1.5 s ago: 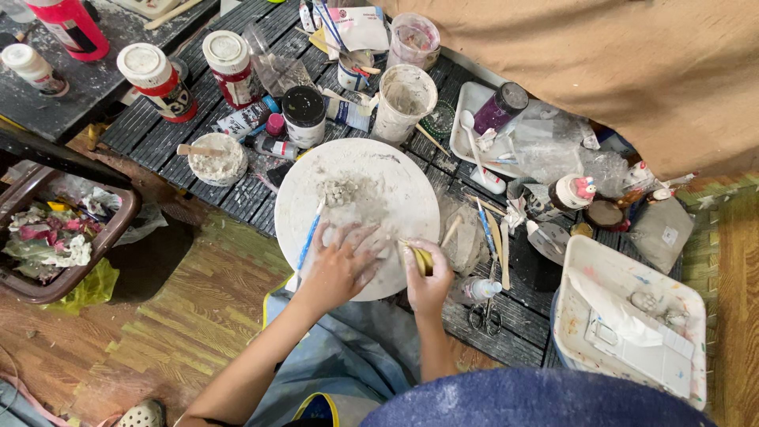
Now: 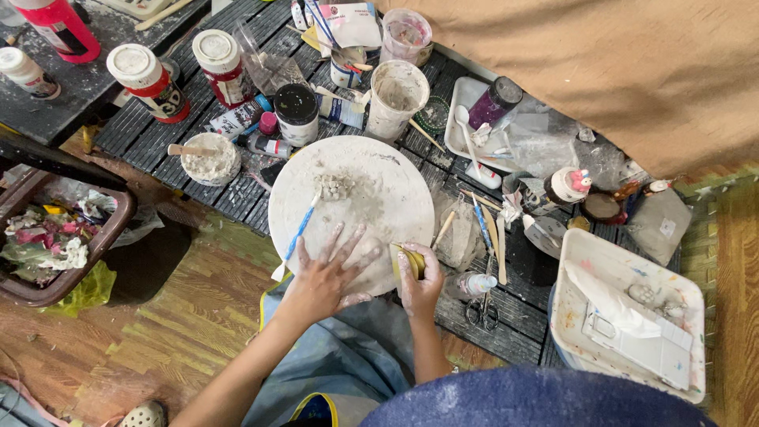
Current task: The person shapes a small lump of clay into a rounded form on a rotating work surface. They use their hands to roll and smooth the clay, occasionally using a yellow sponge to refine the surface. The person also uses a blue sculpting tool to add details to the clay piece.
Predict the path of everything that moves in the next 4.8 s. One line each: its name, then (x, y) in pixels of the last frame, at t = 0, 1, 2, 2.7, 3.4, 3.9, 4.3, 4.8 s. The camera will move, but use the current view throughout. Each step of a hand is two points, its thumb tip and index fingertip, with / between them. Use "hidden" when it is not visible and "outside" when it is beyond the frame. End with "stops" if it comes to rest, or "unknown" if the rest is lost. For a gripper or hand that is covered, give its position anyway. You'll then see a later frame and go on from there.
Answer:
small rounded gray clay piece: hidden hidden (350, 251) (347, 252) (346, 255) (352, 256) (363, 255) (400, 234)
yellow sponge: (412, 262) (410, 266) (366, 284) (366, 285) (368, 289) (380, 286) (387, 284) (399, 277)
left hand: (366, 299)/(377, 252) (366, 290)/(371, 254) (359, 307)/(342, 260) (360, 313)/(345, 264) (365, 319)/(351, 268) (351, 280)/(342, 242) (358, 276)/(368, 256) (359, 275)/(352, 235)
right hand: (403, 255)/(407, 248) (404, 262)/(409, 253) (358, 284)/(358, 244) (356, 286)/(358, 244) (358, 291)/(356, 246) (370, 285)/(379, 248) (376, 283)/(388, 248) (390, 271)/(402, 247)

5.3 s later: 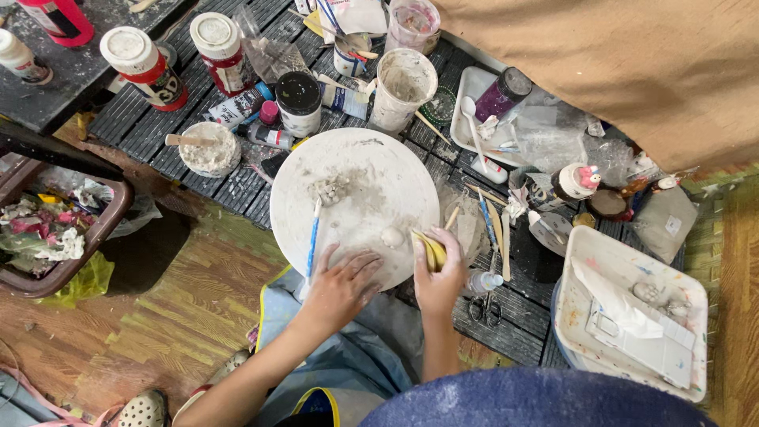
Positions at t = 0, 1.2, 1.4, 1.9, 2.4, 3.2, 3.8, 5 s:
yellow sponge: (432, 251) (430, 254) (433, 255) (431, 251) (430, 246) (426, 247) (418, 258) (414, 260)
left hand: (378, 289)/(381, 261) (386, 298)/(389, 264) (385, 298)/(389, 264) (384, 298)/(389, 262) (382, 297)/(389, 261) (381, 297)/(388, 261) (373, 270)/(363, 231) (376, 269)/(366, 232)
right hand: (420, 244)/(436, 230) (422, 250)/(430, 238) (422, 247)/(435, 235) (417, 244)/(434, 230) (417, 240)/(437, 223) (413, 239)/(439, 225) (409, 249)/(430, 231) (403, 254)/(420, 237)

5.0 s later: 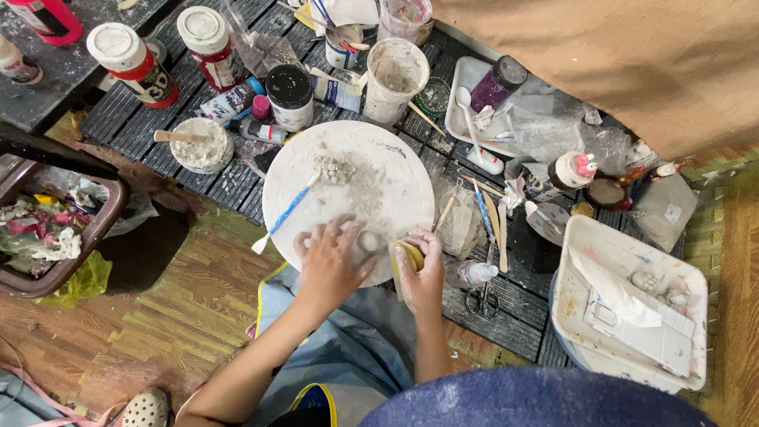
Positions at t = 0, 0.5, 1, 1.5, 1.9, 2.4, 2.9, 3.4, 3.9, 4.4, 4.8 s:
yellow sponge: (410, 255) (407, 258) (407, 259) (407, 260) (415, 249) (410, 252) (410, 248) (409, 239) (409, 246) (410, 253) (410, 258)
left hand: (371, 264)/(361, 227) (367, 256)/(366, 223) (380, 255)/(364, 223) (365, 244)/(366, 227) (368, 260)/(360, 234) (364, 256)/(357, 235) (366, 261)/(357, 235) (370, 256)/(363, 234) (367, 259)/(365, 239) (366, 260)/(364, 236) (363, 269)/(358, 227)
right hand: (399, 248)/(415, 231) (396, 251)/(410, 234) (396, 253)/(408, 234) (396, 253)/(408, 237) (405, 242)/(421, 229) (398, 244)/(413, 232) (397, 241)/(411, 229) (387, 233)/(399, 221) (373, 244)/(368, 233) (377, 262)/(372, 251) (398, 250)/(411, 233)

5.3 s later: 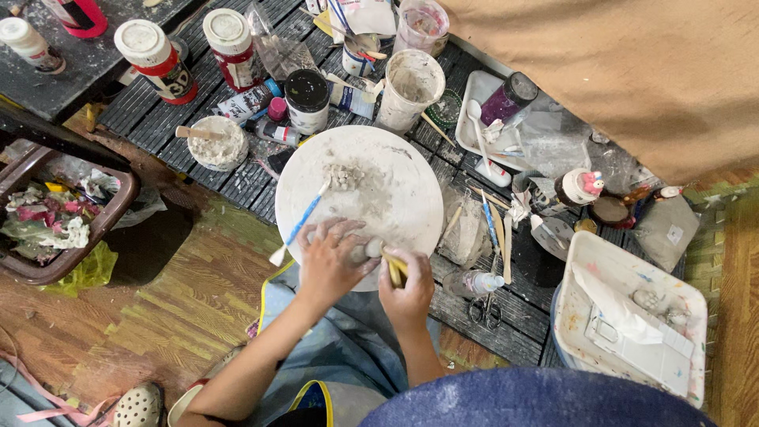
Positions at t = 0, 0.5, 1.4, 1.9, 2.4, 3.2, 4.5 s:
yellow sponge: (396, 270) hidden hidden (421, 263) (410, 275) stops
right hand: (384, 260)/(393, 251) (386, 251)/(377, 245) (372, 281)/(363, 266) (410, 259)/(417, 246) (408, 265)/(413, 258) (402, 269)/(405, 264) (405, 270)/(408, 263)

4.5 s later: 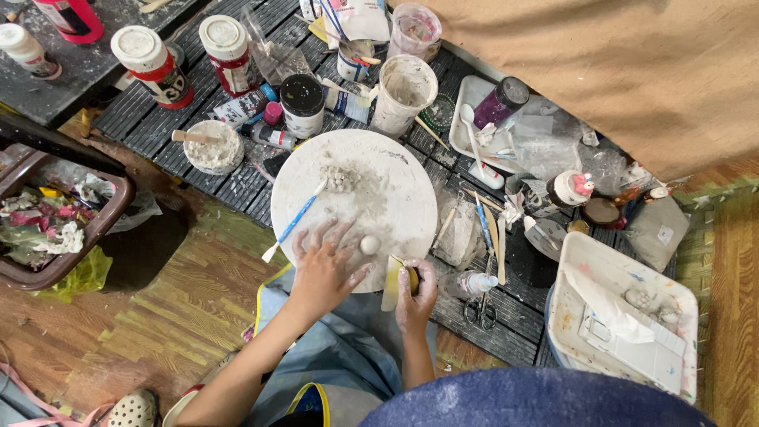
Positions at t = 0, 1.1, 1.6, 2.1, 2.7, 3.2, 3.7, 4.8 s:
small rounded gray clay piece: (369, 244) (371, 246) (357, 255) (363, 255) (367, 257) stops
yellow sponge: (407, 280) (405, 280) (404, 273) (385, 260) (391, 262) (400, 274) (386, 286) (409, 276)
left hand: (369, 271)/(359, 242) (374, 260)/(369, 235) (358, 272)/(359, 241) (364, 270)/(361, 238) (368, 271)/(363, 235) (366, 272)/(362, 236) (365, 270)/(361, 238) (371, 274)/(382, 264)
right hand: (404, 271)/(407, 264) (402, 272)/(405, 265) (391, 266)/(403, 256) (378, 259)/(376, 243) (381, 261)/(381, 244) (383, 268)/(386, 254) (375, 281)/(373, 267) (402, 270)/(414, 255)

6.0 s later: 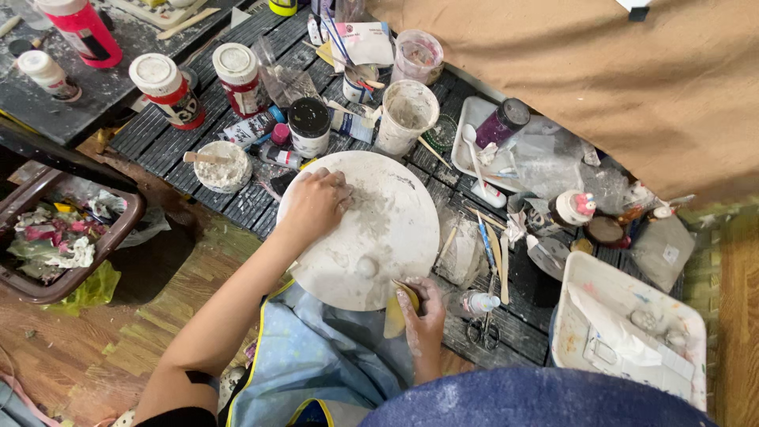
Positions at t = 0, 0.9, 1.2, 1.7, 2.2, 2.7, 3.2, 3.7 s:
small rounded gray clay piece: (368, 266) (392, 269) (400, 265) (401, 284) (388, 294) stops
yellow sponge: (406, 300) (416, 246) (418, 245) (419, 252) stops
left hand: (346, 205)/(349, 197) (313, 246)/(306, 210) (320, 259)/(313, 225) (388, 302)/(396, 268) (385, 312)/(392, 280) (385, 310)/(388, 281) (385, 310)/(384, 260) (379, 301)/(384, 270)
right hand: (400, 295)/(409, 282) (383, 286)/(390, 254) (393, 279)/(399, 253) (399, 292)/(405, 261) (407, 298)/(406, 272) (399, 309)/(406, 273) (393, 311)/(408, 268) (391, 313)/(410, 271)

